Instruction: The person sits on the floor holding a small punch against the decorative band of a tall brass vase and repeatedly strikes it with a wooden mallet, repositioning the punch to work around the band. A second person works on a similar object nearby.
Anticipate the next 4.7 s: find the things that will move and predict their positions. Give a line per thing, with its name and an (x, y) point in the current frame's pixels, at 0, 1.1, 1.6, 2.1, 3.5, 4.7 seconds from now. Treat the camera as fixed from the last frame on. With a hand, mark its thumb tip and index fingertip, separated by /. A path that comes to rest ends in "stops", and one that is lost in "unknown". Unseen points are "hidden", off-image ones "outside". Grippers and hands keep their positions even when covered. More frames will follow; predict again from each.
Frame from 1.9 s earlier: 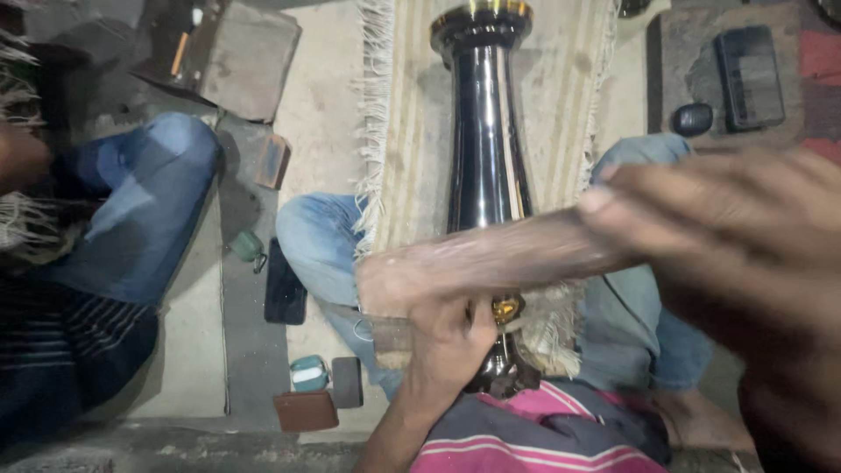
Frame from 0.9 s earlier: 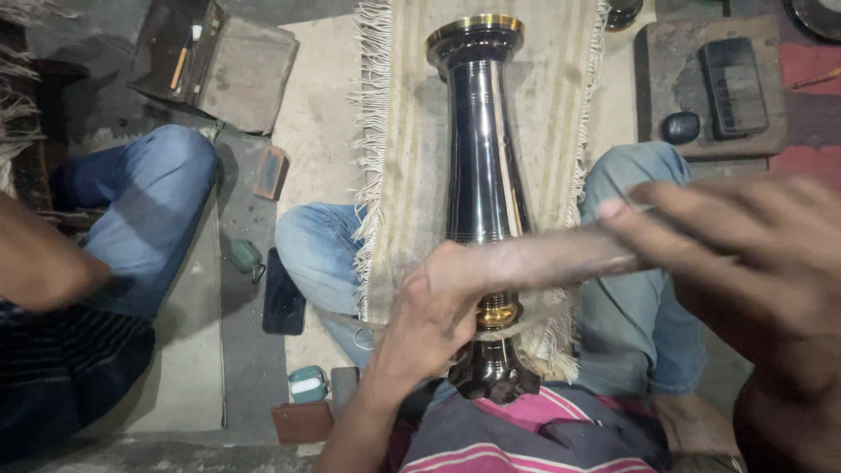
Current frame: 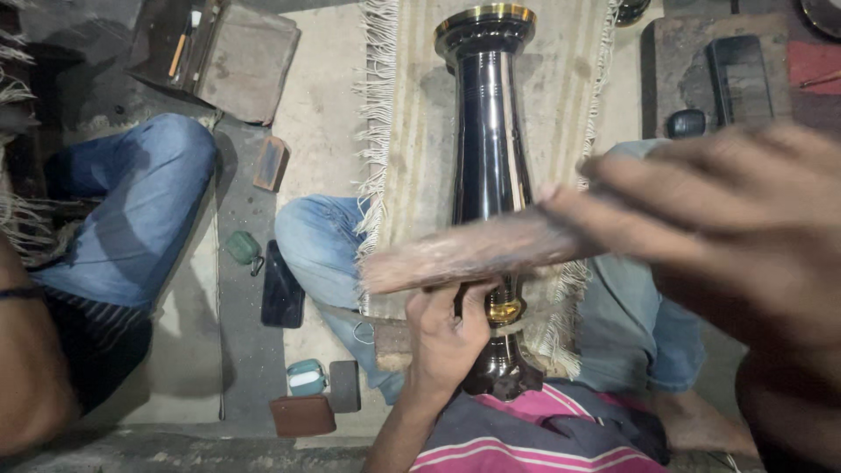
wooden mallet stick: (513, 243) (470, 263) (551, 239) (550, 277) (515, 391) (632, 257)
small dark metal punch: hidden hidden hidden hidden (376, 245) (544, 291)
left hand: (479, 284)/(486, 267) (471, 290)/(469, 265) (475, 289)/(489, 266) (466, 292)/(477, 268) (392, 270)/(396, 257) (499, 333)/(536, 287)
right hand: (636, 248)/(562, 186) (568, 238)/(510, 197) (669, 244)/(610, 200) (647, 276)/(573, 206) (536, 406)/(517, 343) (621, 303)/(650, 253)

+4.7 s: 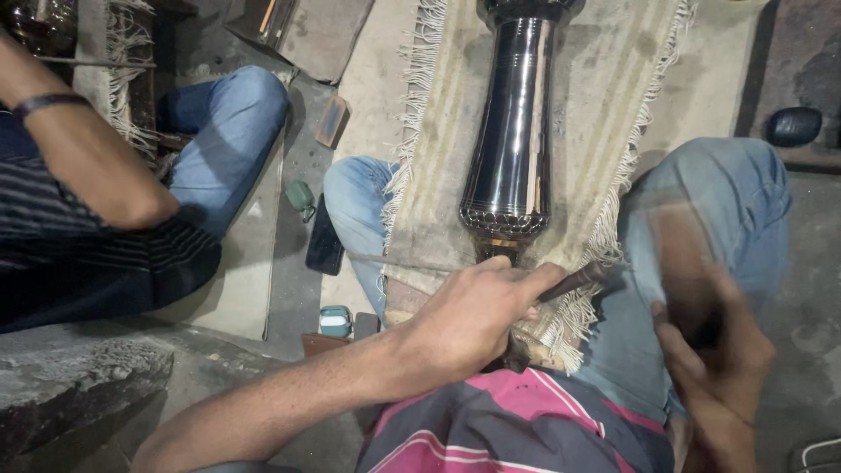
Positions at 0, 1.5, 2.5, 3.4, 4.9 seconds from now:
wooden mallet stick: (686, 269) (652, 290) (712, 288) (652, 225) (746, 214)
small dark metal punch: (565, 284) (548, 301) (563, 306) (514, 296) (531, 300)
left hand: (511, 316)/(558, 278) (517, 330)/(543, 291) (524, 325)/(552, 296) (498, 322)/(510, 290) (509, 325)/(517, 292)
right hand: (662, 316)/(709, 268) (694, 322)/(713, 270) (702, 331)/(735, 296) (666, 274)/(666, 179) (691, 302)/(697, 223)

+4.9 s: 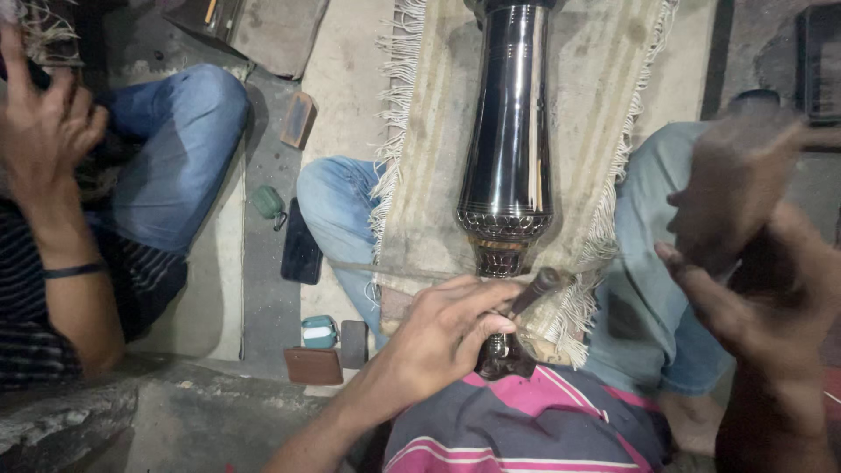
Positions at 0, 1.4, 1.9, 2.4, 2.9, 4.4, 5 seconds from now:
wooden mallet stick: (733, 197) (722, 250) (529, 224) (543, 196) (661, 199) (652, 256) (580, 248)
small dark metal punch: (528, 296) (519, 301) (457, 291) (461, 291) (494, 292) (516, 305) (494, 299)
left hand: (509, 324)/(513, 288) (492, 325)/(510, 295) (480, 315)/(472, 305) (483, 318)/(470, 292) (492, 322)/(497, 293) (491, 319)/(508, 294) (489, 318)/(490, 305)
right hand: (683, 286)/(688, 209) (680, 284)/(685, 236) (631, 235)/(554, 185) (652, 240)/(582, 168) (686, 259)/(683, 149) (721, 289)/(698, 233) (679, 271)/(627, 182)

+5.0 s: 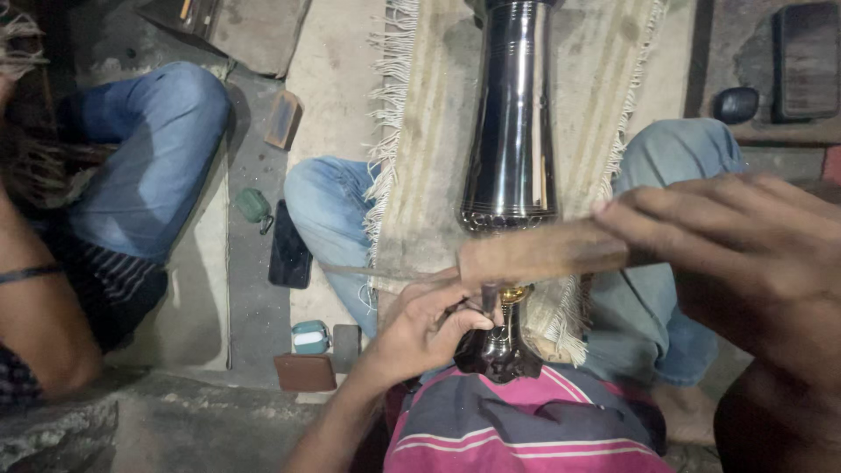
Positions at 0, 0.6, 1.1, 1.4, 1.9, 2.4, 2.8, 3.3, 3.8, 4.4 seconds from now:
wooden mallet stick: (578, 247) (508, 207) (522, 238) (641, 268) (621, 238) (617, 244) (663, 211) (614, 249) (612, 247) (678, 233)
small dark metal punch: (490, 300) (444, 289) (444, 293) (491, 290) (489, 285) (513, 279) (524, 279) (524, 280) (509, 295) (543, 277)
left hand: (486, 319)/(486, 305) (472, 313)/(465, 304) (473, 314)/(462, 299) (498, 312)/(485, 278) (492, 304)/(482, 274) (493, 318)/(508, 269) (494, 322)/(516, 274) (494, 322)/(518, 276) (499, 317)/(499, 286) (505, 314)/(533, 264)
right hand: (675, 267)/(624, 180) (588, 197)/(513, 157) (623, 259)/(561, 203) (565, 305)/(599, 251) (659, 281)/(686, 214) (677, 294)/(661, 210) (675, 272)/(710, 215) (666, 292)/(667, 196) (688, 314)/(665, 223) (674, 276)/(713, 209)

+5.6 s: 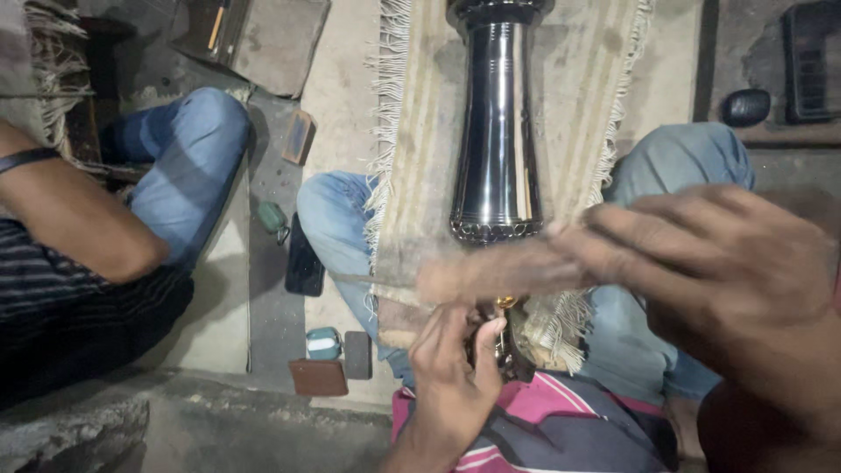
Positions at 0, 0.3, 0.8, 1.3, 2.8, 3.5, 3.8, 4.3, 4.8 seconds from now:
wooden mallet stick: (539, 267) (555, 242) (577, 221) (622, 237) (513, 262) (521, 240) (583, 227) (661, 220) (555, 194)
small dark metal punch: (478, 313) (478, 295) (489, 287) (513, 289) (474, 308) (484, 296) (484, 286) (511, 299) (481, 290)
left hand: (494, 319)/(478, 306) (487, 312)/(467, 282) (495, 311)/(483, 283) (501, 315)/(504, 283) (488, 315)/(480, 305) (493, 313)/(489, 292) (492, 307)/(491, 290) (486, 321)/(500, 318) (485, 314)/(489, 298)
right hand: (631, 284)/(573, 210) (663, 265)/(600, 203) (658, 288)/(584, 199) (706, 295)/(669, 203) (628, 257)/(541, 217) (613, 238)/(519, 165) (690, 268)/(625, 194) (670, 256)/(686, 155) (618, 225)/(546, 169)

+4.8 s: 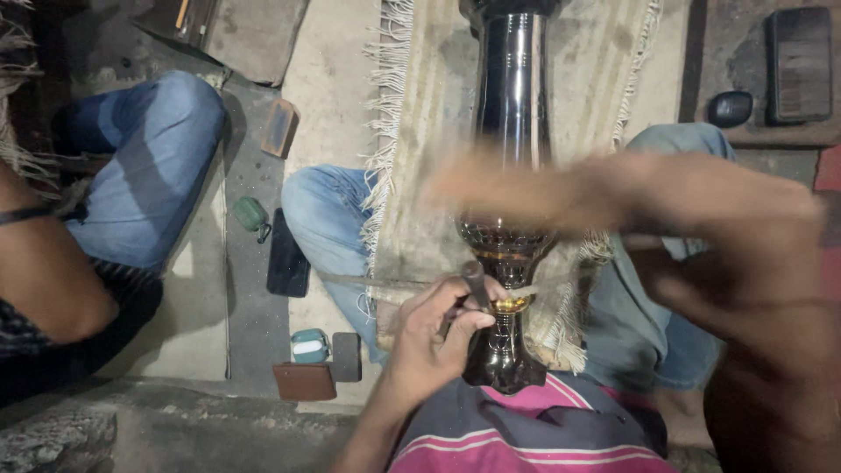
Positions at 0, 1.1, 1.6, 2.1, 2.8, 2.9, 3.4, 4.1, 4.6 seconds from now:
wooden mallet stick: (565, 194) (681, 292) (684, 283) (713, 225) (660, 254) (661, 246) (672, 289) (648, 273) (698, 279)
small dark metal punch: (478, 289) (411, 272) (408, 280) (510, 302) (528, 293) (528, 293) (549, 305) (557, 306) (556, 307)
tall dark brass vase: (510, 142) (510, 142) (511, 177) stops
left hand: (483, 314)/(487, 298) (449, 297)/(433, 272) (434, 318)/(432, 282) (502, 336)/(499, 294) (501, 334)/(515, 289) (496, 337)/(516, 290) (502, 344)/(528, 305) (504, 335)/(541, 296) (499, 332)/(534, 294)
right hand: (626, 226)/(560, 169) (553, 315)/(581, 284) (530, 303)/(551, 286) (611, 274)/(643, 246) (648, 287)/(672, 229) (646, 301)/(663, 239) (648, 310)/(675, 267) (657, 320)/(682, 265) (644, 314)/(676, 281)

